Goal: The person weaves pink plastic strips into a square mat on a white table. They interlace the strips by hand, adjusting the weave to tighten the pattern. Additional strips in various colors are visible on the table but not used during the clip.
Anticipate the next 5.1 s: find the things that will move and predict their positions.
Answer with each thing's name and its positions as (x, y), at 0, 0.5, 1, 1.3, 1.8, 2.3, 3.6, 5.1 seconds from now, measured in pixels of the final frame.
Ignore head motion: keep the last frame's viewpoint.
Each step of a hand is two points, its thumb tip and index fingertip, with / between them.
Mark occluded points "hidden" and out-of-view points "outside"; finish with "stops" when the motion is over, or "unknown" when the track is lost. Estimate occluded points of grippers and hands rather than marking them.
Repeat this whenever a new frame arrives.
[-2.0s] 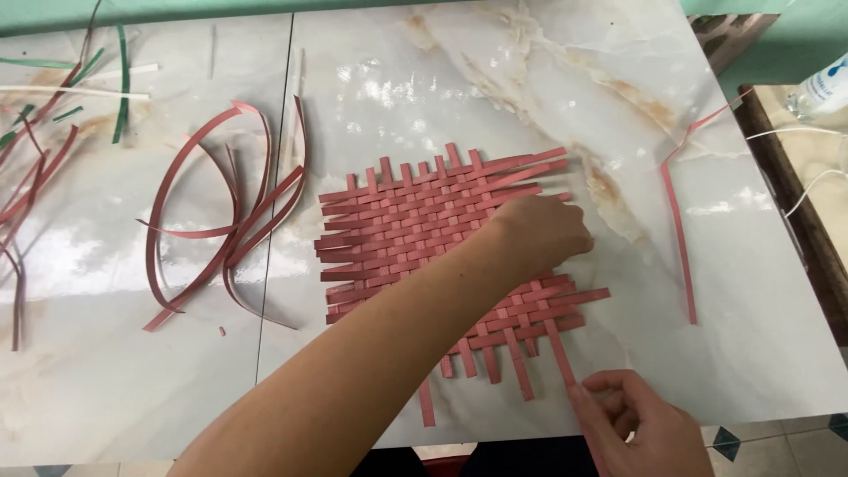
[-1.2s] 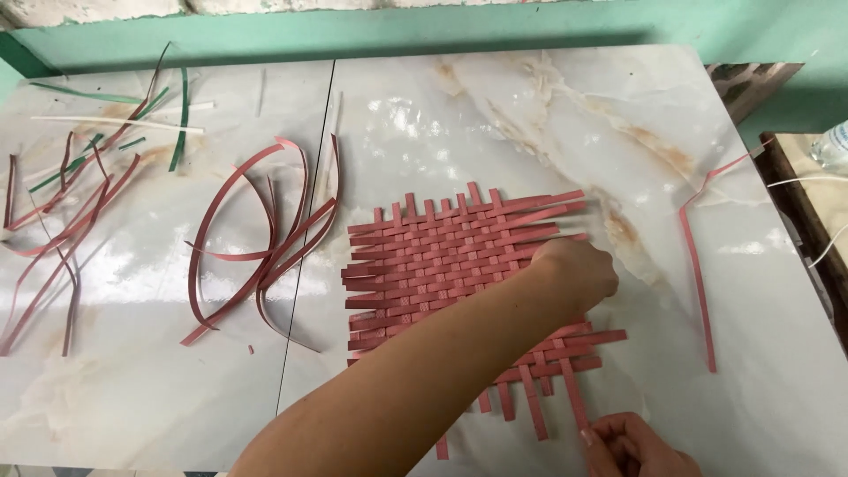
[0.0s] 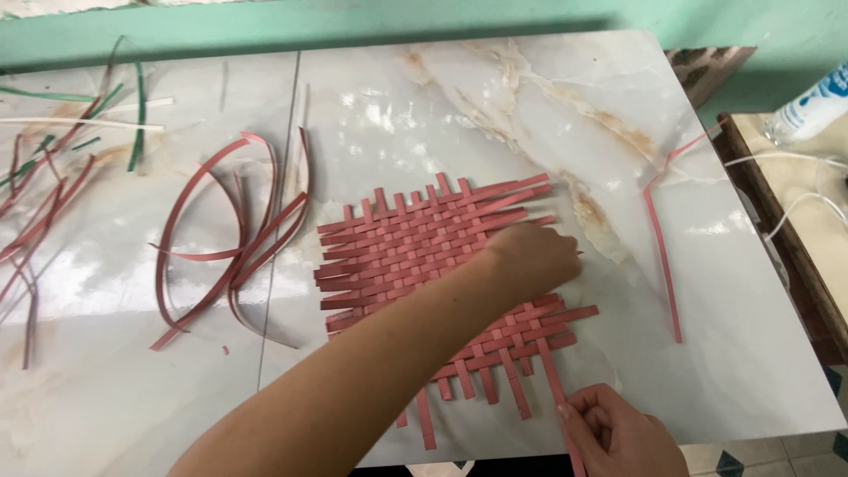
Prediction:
pink woven mat: (439, 290) (443, 296) (437, 289) (437, 287) (437, 304) stops
long pink weaving strip: (550, 368) (550, 377) (550, 369) (542, 367) (543, 364) (546, 361) (547, 358) (561, 352)
left hand: (531, 269)/(544, 280) (524, 279)/(544, 290) (533, 284)/(555, 283) (531, 273)/(555, 275) (519, 264)/(535, 278) (520, 274)/(552, 270) (497, 287)/(551, 255) (503, 260)/(547, 249)
right hand: (561, 406)/(572, 427) (594, 310)/(592, 316) (586, 325)/(591, 360) (538, 395)/(563, 416) (547, 387)/(564, 415) (549, 387)/(566, 417) (550, 389)/(563, 413) (569, 385)/(570, 373)

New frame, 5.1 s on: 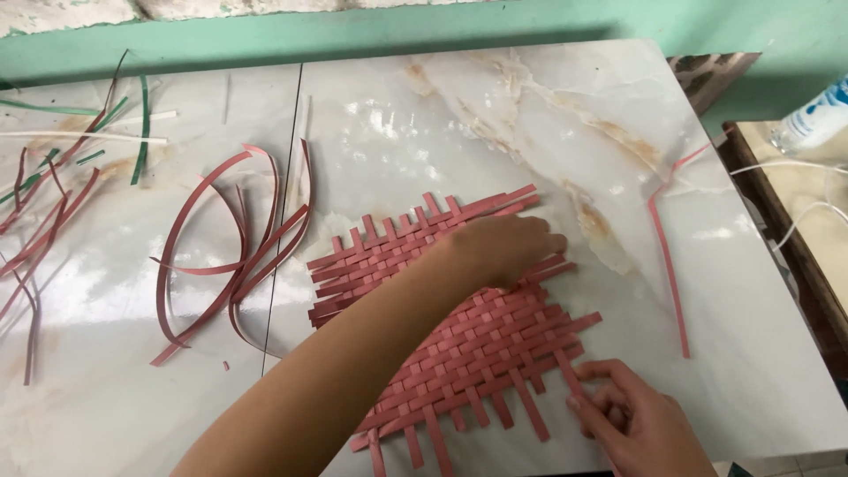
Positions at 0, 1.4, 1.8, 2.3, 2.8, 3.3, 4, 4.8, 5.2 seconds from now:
left hand: (505, 270)/(550, 259) (490, 273)/(509, 277) (487, 285)/(525, 264) (493, 289)/(529, 263) (513, 273)/(518, 251) (537, 277)/(536, 254) (563, 302)/(554, 252) (564, 295)/(554, 250) (561, 292)/(554, 248)
right hand: (574, 399)/(575, 385) (568, 398)/(571, 393) (573, 398)/(572, 374) (580, 397)/(578, 390) (579, 401)/(576, 393) (585, 395)/(586, 395) (583, 394)/(584, 394) (589, 402)/(594, 403) (586, 398)/(595, 401)

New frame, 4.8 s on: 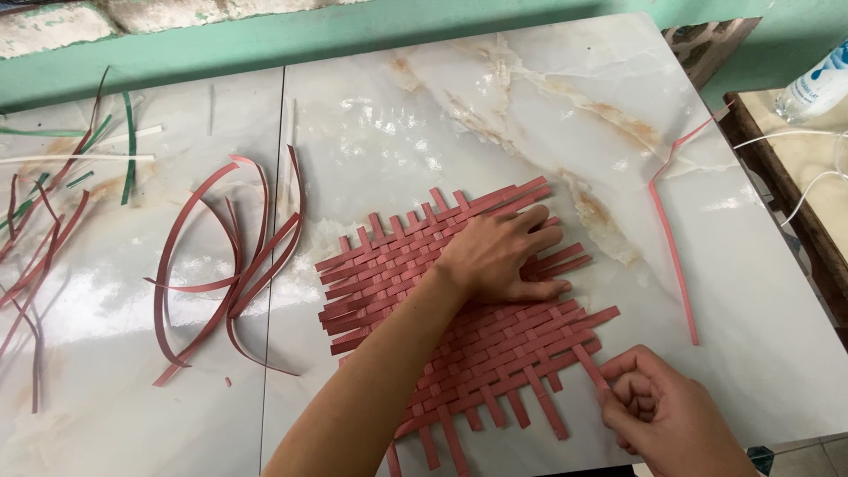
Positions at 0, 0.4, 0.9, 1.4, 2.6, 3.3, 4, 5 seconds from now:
left hand: (564, 288)/(551, 241) (561, 285)/(551, 239) (562, 287)/(555, 237) (561, 288)/(558, 222) (568, 279)/(548, 213) (568, 273)/(534, 185) (568, 287)/(574, 192) (568, 269)/(546, 185)
right hand: (597, 396)/(602, 396) (594, 392)/(602, 394) (590, 383)/(594, 388) (593, 387)/(589, 379) (601, 372)/(594, 376) (604, 377)/(593, 370) (604, 386)/(602, 381) (605, 387)/(604, 385)

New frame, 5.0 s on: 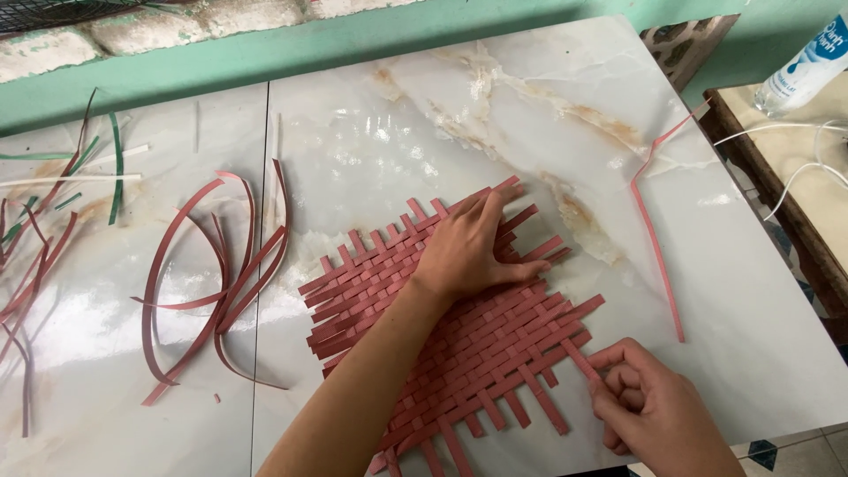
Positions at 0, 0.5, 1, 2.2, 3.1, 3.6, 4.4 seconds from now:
left hand: (546, 272)/(521, 190) (543, 259)/(514, 223) (538, 252)/(508, 222) (467, 206)/(494, 193) (489, 227)/(512, 198) (519, 224)/(513, 188) (468, 247)/(501, 213)
right hand: (589, 389)/(588, 387) (589, 383)/(588, 383) (599, 390)/(596, 398) (588, 371)/(578, 383) stops

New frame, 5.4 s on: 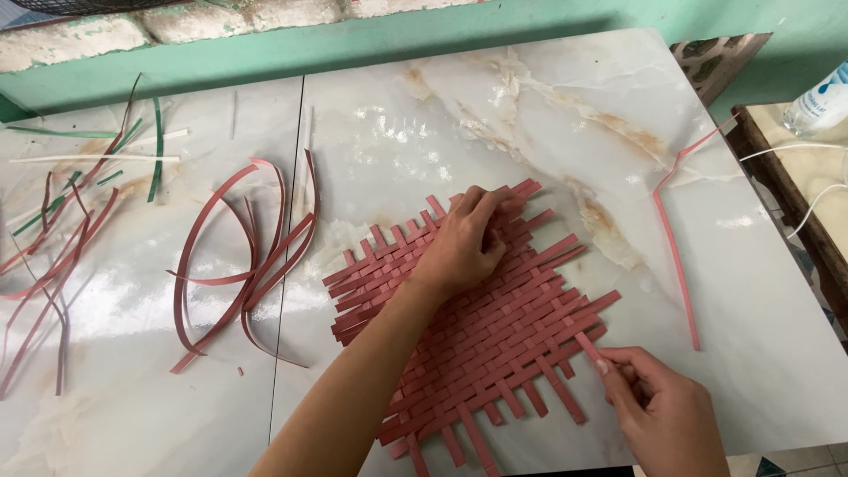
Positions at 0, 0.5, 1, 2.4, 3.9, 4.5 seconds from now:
left hand: (489, 236)/(516, 199) (491, 223)/(510, 212) (482, 211)/(532, 188) (479, 216)/(500, 202) (488, 236)/(507, 185) (486, 224)/(508, 190)

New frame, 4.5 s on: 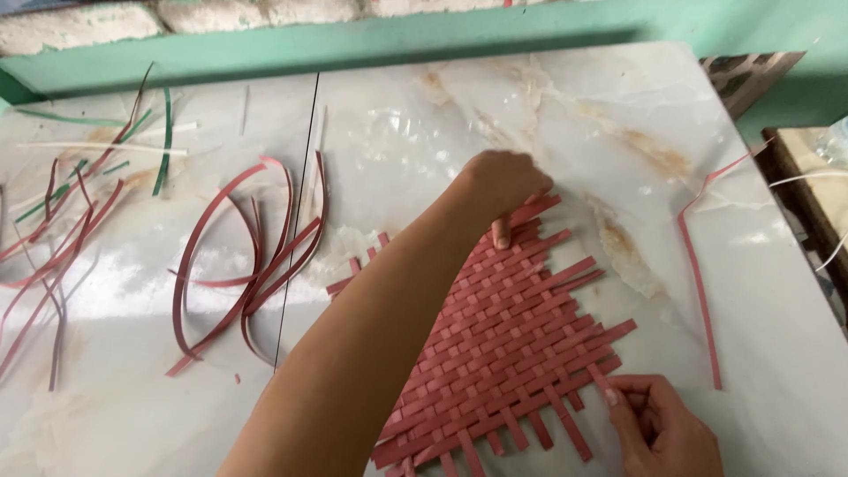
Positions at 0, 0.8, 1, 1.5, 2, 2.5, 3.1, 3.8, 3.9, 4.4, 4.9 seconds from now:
pink woven mat: (473, 329) (469, 329) (470, 329) (473, 325) (466, 327) (462, 334) (454, 324) (458, 327) (455, 328) (455, 327) (463, 324)
long pink weaving strip: (599, 378) (598, 378) (598, 377) (598, 377) (595, 375) (570, 393) stops
left hand: (497, 239)/(522, 205) (498, 238)/(495, 209) (489, 215)/(495, 206) (480, 218)/(496, 208) (480, 239)/(476, 222) (394, 302)/(365, 268) (380, 298)/(366, 265) (379, 300)/(365, 253) (384, 301)/(365, 254) (379, 293)/(373, 252) (472, 217)/(481, 196)
right hand: (609, 393)/(607, 396) (608, 393)/(607, 393) (607, 393)/(607, 395) (608, 386)/(605, 386) (608, 386)/(607, 383) (471, 353)/(479, 303) (399, 303)/(413, 249) (401, 305)/(434, 216) (398, 302)/(428, 212) (391, 305)/(436, 229) (451, 278)/(459, 288)

